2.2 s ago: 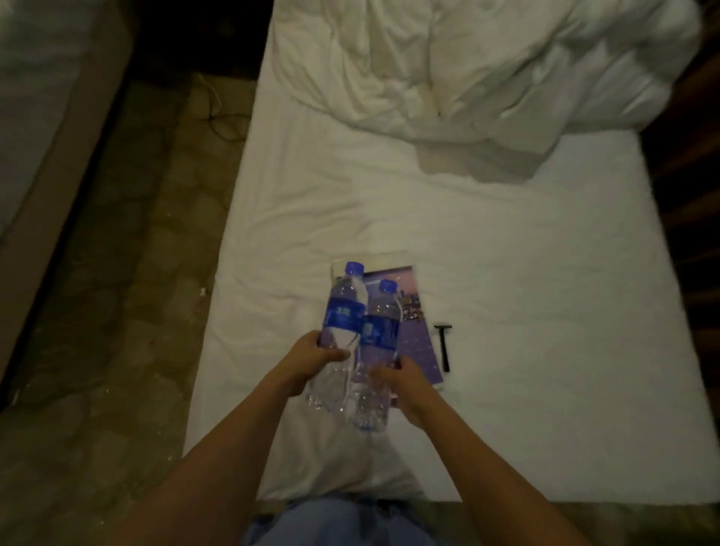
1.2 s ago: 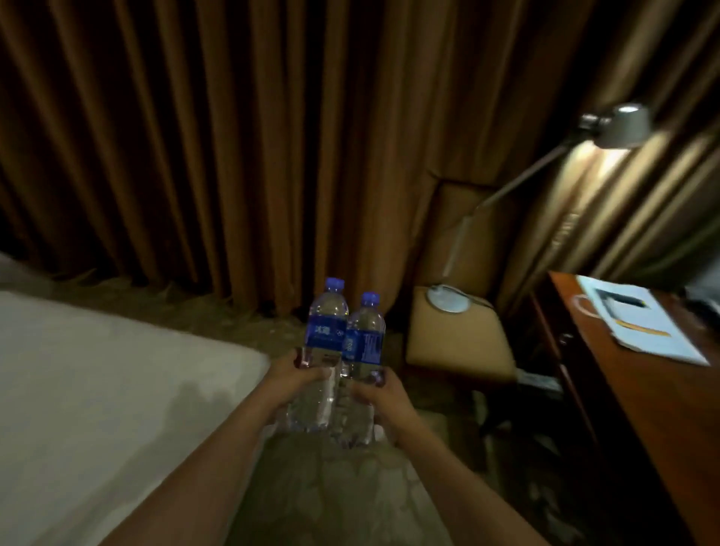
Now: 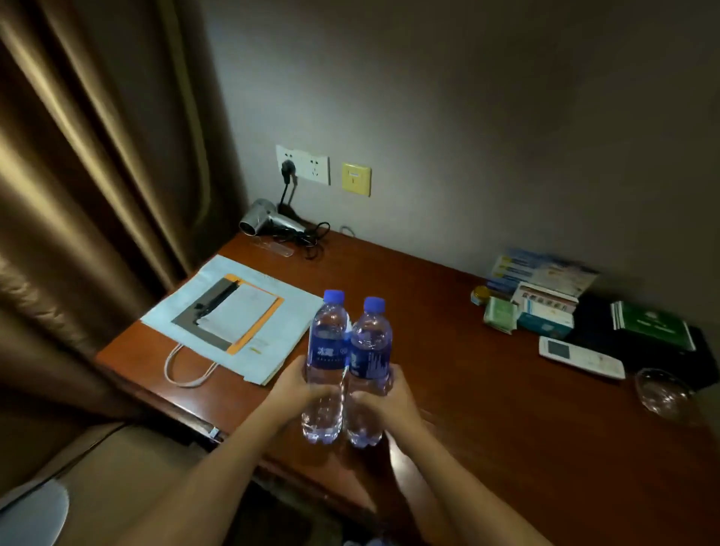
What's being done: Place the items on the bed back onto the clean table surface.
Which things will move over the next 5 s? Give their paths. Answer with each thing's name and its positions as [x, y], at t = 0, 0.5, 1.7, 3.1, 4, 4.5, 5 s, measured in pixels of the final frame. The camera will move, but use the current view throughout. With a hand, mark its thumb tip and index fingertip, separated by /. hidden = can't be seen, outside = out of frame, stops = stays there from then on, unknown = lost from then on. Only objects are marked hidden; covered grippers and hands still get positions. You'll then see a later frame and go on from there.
water bottle with blue cap and label: [326, 366] [324, 253] [345, 243] [341, 198] [347, 206] hidden hidden
water bottle with blue cap and label: [368, 371] [356, 270] [381, 255] [367, 211] [369, 213] hidden hidden
left hand: [338, 391]/[327, 363] [341, 318]/[333, 293] [356, 302]/[343, 286] [352, 244]/[339, 232] [442, 332]/[446, 328] outside unknown
right hand: [353, 396]/[372, 365] [352, 321]/[370, 300] [370, 309]/[388, 302] [358, 254]/[377, 246] [474, 379]/[486, 377] outside unknown

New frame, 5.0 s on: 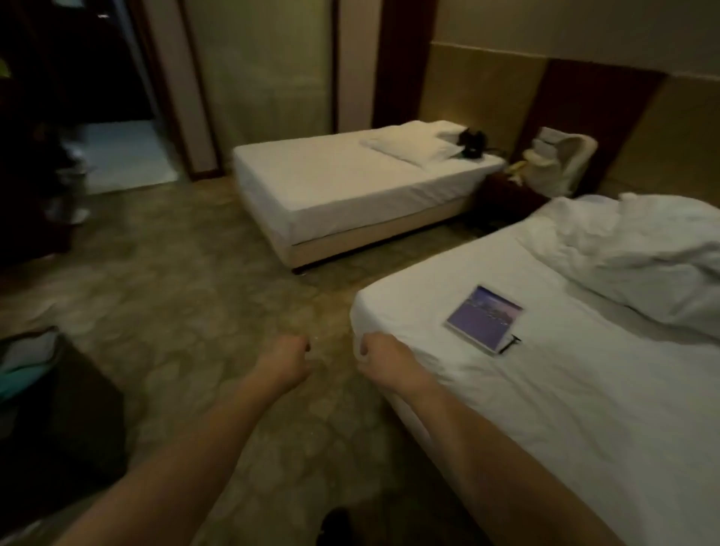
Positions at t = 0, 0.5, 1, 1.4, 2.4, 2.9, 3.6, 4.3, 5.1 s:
purple cityscape desk calendar: [486, 316] [486, 316] [486, 316] [486, 316] [487, 312] [548, 299] outside hidden hidden
black disposable razor: [510, 343] [510, 343] [510, 343] [510, 343] [509, 333] [557, 317] outside hidden hidden
left hand: [309, 357]/[306, 346] [430, 284]/[429, 279] [464, 266]/[459, 266] [462, 295]/[457, 296] [469, 303]/[471, 299] [521, 277]/[523, 273] outside unknown
right hand: [357, 355]/[362, 349] [486, 316]/[490, 321] [514, 299]/[514, 302] [518, 325]/[519, 329] [504, 339]/[505, 340] [548, 327]/[550, 327] outside unknown

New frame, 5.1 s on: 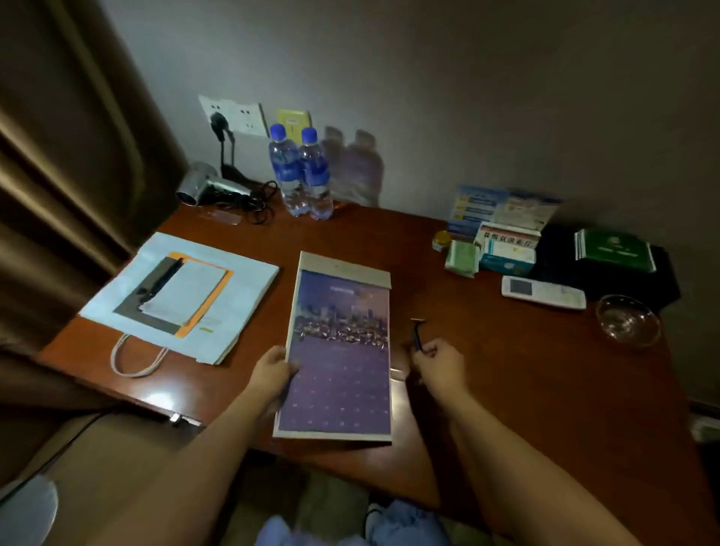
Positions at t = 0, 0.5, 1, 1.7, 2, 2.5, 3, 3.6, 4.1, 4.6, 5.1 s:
purple cityscape desk calendar: [339, 343] [360, 301] [358, 300] [361, 240] [342, 250] [340, 269] [336, 295] [343, 288] [368, 228] [374, 192] [371, 185]
black disposable razor: [417, 339] [433, 340] stops
left hand: [295, 366]/[297, 363] [318, 312]/[320, 312] [317, 318]/[318, 322] [313, 273]/[320, 266] [299, 278]/[308, 263] [303, 300]/[309, 289] [305, 336]/[306, 320] [303, 329]/[300, 326] [325, 274]/[329, 273] [333, 246]/[334, 245] [325, 241]/[327, 238]
right hand: [417, 358]/[415, 359] [430, 347]/[428, 350] [409, 346]/[408, 353] [390, 304]/[388, 294] [379, 303]/[380, 298] [373, 317]/[377, 313] [371, 356]/[373, 345] [377, 351]/[387, 351] [388, 292]/[387, 290] [397, 257]/[396, 254] [388, 247]/[391, 244]

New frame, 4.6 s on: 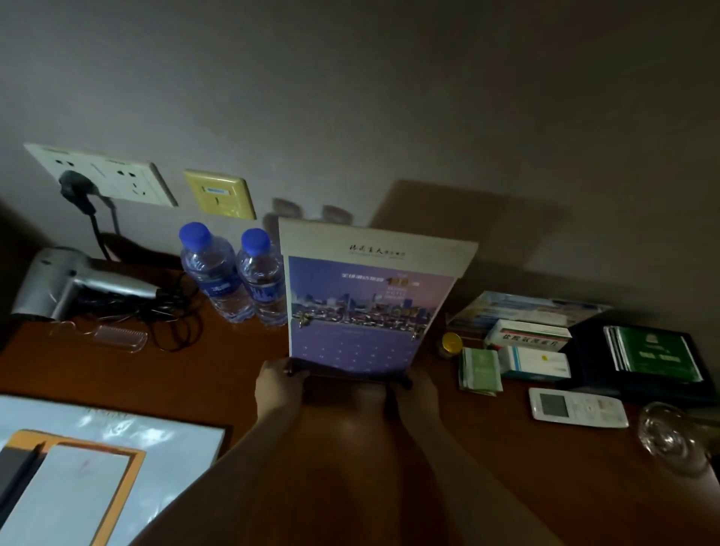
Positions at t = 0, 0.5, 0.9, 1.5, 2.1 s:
purple cityscape desk calendar: [363, 307] [359, 298] [352, 297] stops
black disposable razor: [466, 522] [466, 522] [466, 522] [454, 500] [415, 358]
left hand: [302, 370]/[303, 365] [289, 365]/[291, 353] [301, 463]/[306, 444] [351, 499]/[358, 477] [362, 383]/[358, 375]
right hand: [396, 380]/[392, 370] [385, 371]/[386, 360] [482, 505]/[491, 517] outside [412, 378]/[416, 385]

